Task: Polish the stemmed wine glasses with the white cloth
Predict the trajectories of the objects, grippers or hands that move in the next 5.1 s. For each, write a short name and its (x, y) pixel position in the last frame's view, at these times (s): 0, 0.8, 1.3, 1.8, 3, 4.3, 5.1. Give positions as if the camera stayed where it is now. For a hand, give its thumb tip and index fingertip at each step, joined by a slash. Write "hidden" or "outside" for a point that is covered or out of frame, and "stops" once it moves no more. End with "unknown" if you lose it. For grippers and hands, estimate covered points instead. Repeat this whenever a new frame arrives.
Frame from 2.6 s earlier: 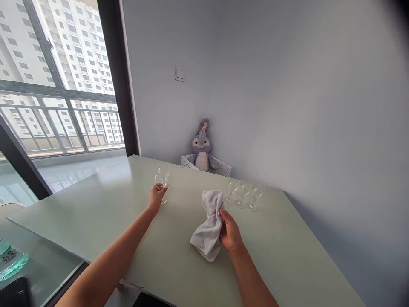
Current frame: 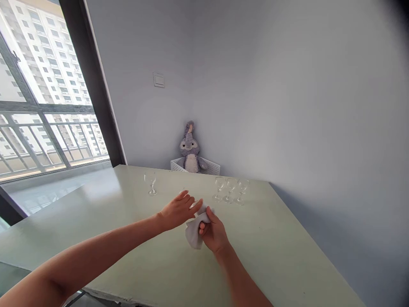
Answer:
white cloth: (196, 229) (189, 228) (190, 227) (195, 222) (206, 204) (201, 204) (178, 234)
clear stemmed wine glass: (201, 212) (176, 222) (176, 222) (186, 214) (204, 206) (190, 198) (210, 204)
left hand: (195, 213)/(201, 203) (182, 220)/(172, 225) (183, 222)/(172, 225) (185, 217)/(176, 218) (199, 210)/(202, 200) (189, 192)/(188, 196) (213, 214)/(207, 193)
right hand: (206, 207)/(199, 218) (182, 234)/(182, 235) (183, 232)/(184, 235) (188, 226)/(186, 228) (221, 201)/(209, 199) (202, 212)/(202, 198) (210, 212)/(207, 212)

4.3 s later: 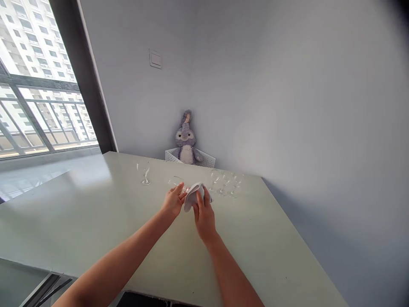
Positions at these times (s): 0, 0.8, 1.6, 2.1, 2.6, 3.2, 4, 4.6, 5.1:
white cloth: (196, 196) (171, 226) (171, 226) (171, 226) (172, 221) (172, 229) (196, 237) (197, 210) (193, 210)
clear stemmed wine glass: (185, 190) (205, 197) (212, 185) (201, 189) stops
clear stemmed wine glass: (144, 173) (144, 173) (144, 173) (144, 173) (150, 176) (157, 180) (165, 183) (170, 188) (178, 192)
left hand: (184, 184)/(182, 188) (207, 206)/(202, 186) (171, 192)/(170, 187) (153, 186)/(151, 183) unknown
right hand: (196, 205)/(197, 190) (204, 204)/(200, 204) (213, 198)/(212, 199) (203, 207)/(202, 206) (167, 231)/(164, 220) (178, 214)/(178, 203) (200, 216)/(199, 211) (203, 196)/(204, 195) unknown

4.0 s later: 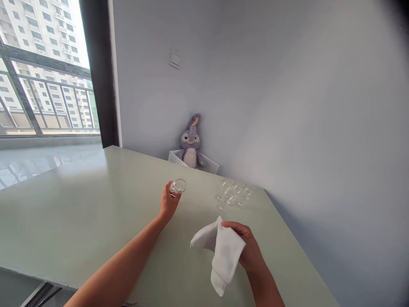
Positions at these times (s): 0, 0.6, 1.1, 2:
white cloth: (220, 252) (225, 223) (216, 222) (204, 219)
clear stemmed wine glass: (178, 188) (185, 194) (193, 198) (205, 210)
left hand: (180, 192)/(173, 182) (185, 195)/(184, 186) (191, 201)/(190, 189) (200, 212)/(207, 202)
right hand: (224, 229)/(221, 224) (231, 210)/(232, 208) unknown

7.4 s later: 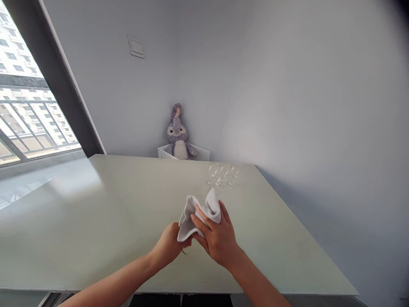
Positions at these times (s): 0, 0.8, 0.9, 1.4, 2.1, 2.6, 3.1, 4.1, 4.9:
white cloth: (197, 215) (203, 190) (203, 190) (193, 203) (195, 205) (196, 204) (190, 219) (196, 214) (196, 215)
clear stemmed wine glass: (190, 229) (199, 188) (198, 189) (187, 191) (183, 193) (187, 192) (184, 195) (229, 182) (225, 186)
left hand: (193, 234)/(186, 245) (194, 198)/(197, 197) (195, 201)/(198, 198) (190, 192)/(192, 190) (190, 191)/(182, 185) (195, 199)/(186, 185) (194, 200)/(181, 184) (194, 203)/(197, 197) (190, 206)/(195, 203)
right hand: (193, 237)/(189, 218) (201, 195)/(198, 195) (198, 197)/(197, 193) (193, 199)/(191, 204) (192, 207)/(190, 197) (197, 196)/(188, 202) (190, 204)/(194, 196) (227, 190)/(227, 194) (228, 194)/(227, 198)

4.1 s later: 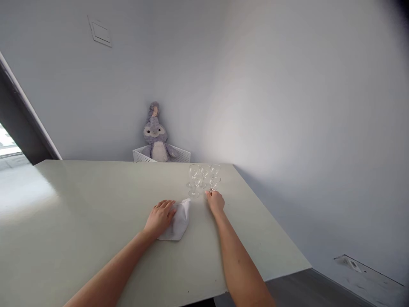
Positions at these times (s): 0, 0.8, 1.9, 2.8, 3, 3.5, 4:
white cloth: (177, 221) (176, 221) (170, 218) (160, 206) (163, 197) (88, 190) outside
left hand: (174, 209)/(177, 202) (170, 212)/(175, 208) (141, 197)/(143, 201) (171, 220)/(174, 206) (172, 205)/(176, 196) (105, 189)/(105, 183) (11, 229)/(0, 225)
right hand: (208, 191)/(208, 195) (209, 195)/(207, 200) (193, 224)/(196, 221) (159, 237)/(166, 241) (158, 236)/(164, 240) (162, 226)/(168, 235) (160, 224)/(164, 235)

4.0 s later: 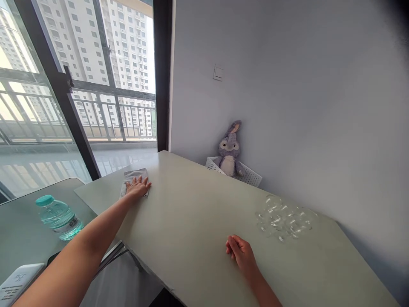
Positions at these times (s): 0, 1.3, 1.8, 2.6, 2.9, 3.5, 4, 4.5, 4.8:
white cloth: (135, 182) (236, 194) (230, 200) (326, 250) (323, 264) (246, 286) stops
clear stemmed wine glass: (263, 223) (263, 223) (263, 223) (263, 223) (263, 223) (263, 223) (237, 200) (196, 177) (195, 177)
clear stemmed wine glass: (282, 229) (282, 229) (282, 229) (282, 229) (282, 229) (282, 229) (258, 212) (206, 179) (208, 180)
left hand: (151, 182)/(147, 177) (198, 204)/(195, 195) (198, 202)/(194, 193) (204, 204)/(200, 197) (205, 206)/(202, 199) (252, 224)/(252, 213) (238, 209)/(240, 208) (199, 182)/(199, 182) (193, 184)/(194, 180)
right hand: (229, 236)/(228, 249) (231, 192)/(239, 192) (236, 201)/(236, 199) (330, 249)/(330, 245) (323, 262)/(328, 261) (298, 239)/(299, 233) (251, 218)/(250, 215) (203, 185)/(202, 184) (212, 193)/(213, 188)

